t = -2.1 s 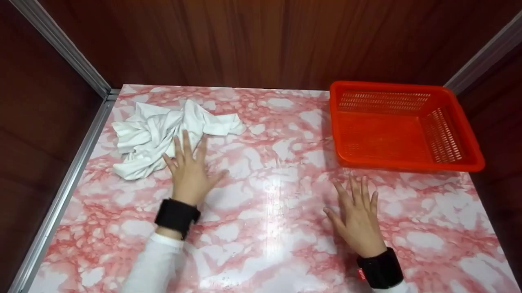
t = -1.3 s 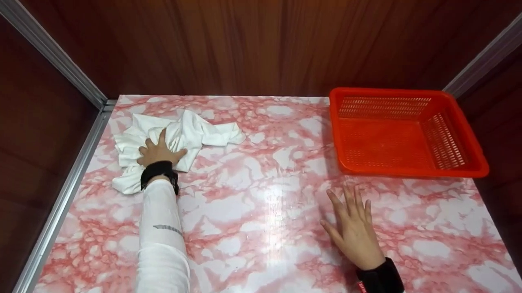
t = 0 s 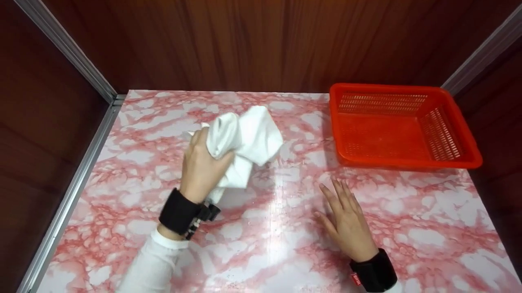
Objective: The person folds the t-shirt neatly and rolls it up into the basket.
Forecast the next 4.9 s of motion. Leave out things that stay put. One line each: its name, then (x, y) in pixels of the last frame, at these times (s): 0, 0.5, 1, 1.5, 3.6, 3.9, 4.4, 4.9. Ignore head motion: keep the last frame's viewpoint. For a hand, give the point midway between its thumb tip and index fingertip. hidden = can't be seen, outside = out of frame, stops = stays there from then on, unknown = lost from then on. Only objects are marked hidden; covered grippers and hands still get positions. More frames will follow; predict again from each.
white printed t-shirt: (241, 146) (271, 189) (265, 194) (267, 194) (275, 201) (271, 202) (273, 197) (269, 203)
left hand: (230, 140) (265, 195) (227, 185) (242, 179) (270, 224) (273, 236) (274, 237) (257, 212)
right hand: (323, 198) (323, 198) (292, 193) (280, 187) (313, 196) (279, 195) (266, 203) (279, 179)

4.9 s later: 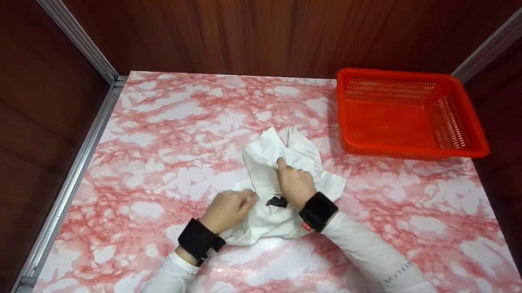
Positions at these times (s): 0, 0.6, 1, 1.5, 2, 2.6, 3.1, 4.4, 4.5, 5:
white printed t-shirt: (273, 187) (279, 191) (281, 190) (277, 182) (259, 173) (247, 163) (246, 168) (250, 167) (249, 166) (238, 162)
left hand: (261, 195) (265, 168) (275, 169) (239, 141) (166, 124) (101, 139) unknown
right hand: (283, 164) (309, 149) (310, 146) (320, 138) (338, 127) (354, 123) (346, 133) (341, 134) (341, 132) (339, 114)

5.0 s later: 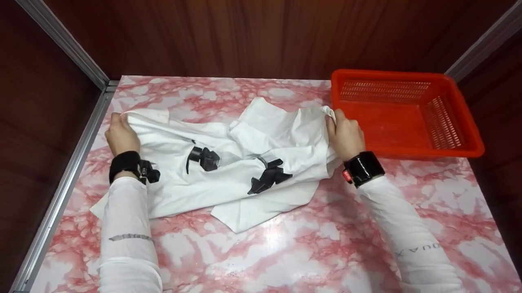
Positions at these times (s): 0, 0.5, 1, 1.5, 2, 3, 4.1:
white printed t-shirt: (232, 167) (226, 163) (228, 165) (228, 166) (225, 165) (226, 165) (230, 148)
left hand: (131, 113) (92, 127) (117, 137) (154, 123) (165, 125) (153, 126) (146, 92)
right hand: (334, 117) (337, 110) (337, 124) (298, 107) (294, 116) (286, 108) (317, 85)

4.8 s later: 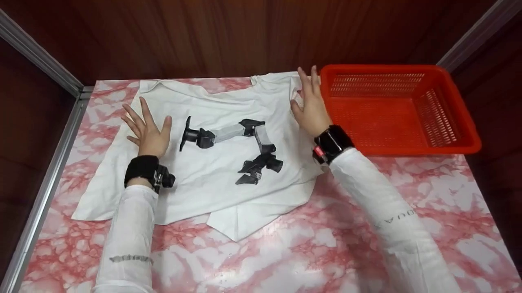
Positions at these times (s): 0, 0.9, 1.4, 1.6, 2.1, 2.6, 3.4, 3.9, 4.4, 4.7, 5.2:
white printed t-shirt: (219, 153) (219, 153) (217, 153) (216, 156) (219, 163) (222, 170) (218, 165) (221, 148) stops

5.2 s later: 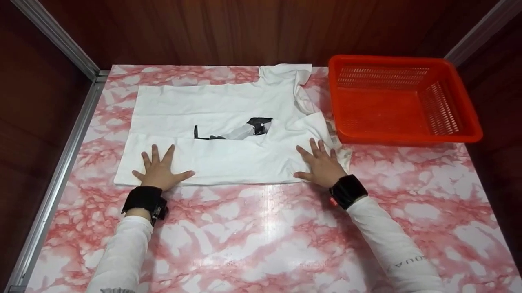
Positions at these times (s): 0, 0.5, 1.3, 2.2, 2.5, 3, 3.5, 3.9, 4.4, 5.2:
white printed t-shirt: (230, 138) (230, 148) (232, 164) (232, 169) (232, 169) (231, 170) (231, 171) (231, 171) (232, 170) (237, 165)
right hand: (300, 158) (304, 171) (314, 192) (303, 120) (302, 103) (311, 92) (309, 89) (304, 97) (301, 93) (309, 84)

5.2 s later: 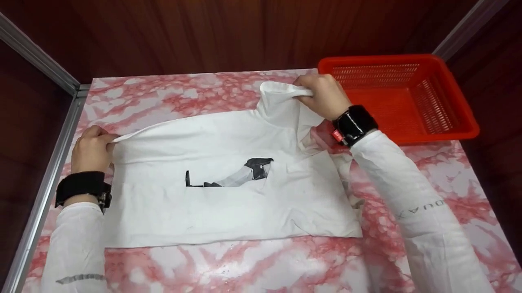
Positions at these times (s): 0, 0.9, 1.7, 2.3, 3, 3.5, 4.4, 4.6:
white printed t-shirt: (228, 177) (235, 196) (235, 195) (234, 194) stops
left hand: (122, 137) (145, 190) (177, 187) stops
right hand: (297, 91) (325, 176) (322, 161) (319, 146) (323, 130) (317, 126) unknown

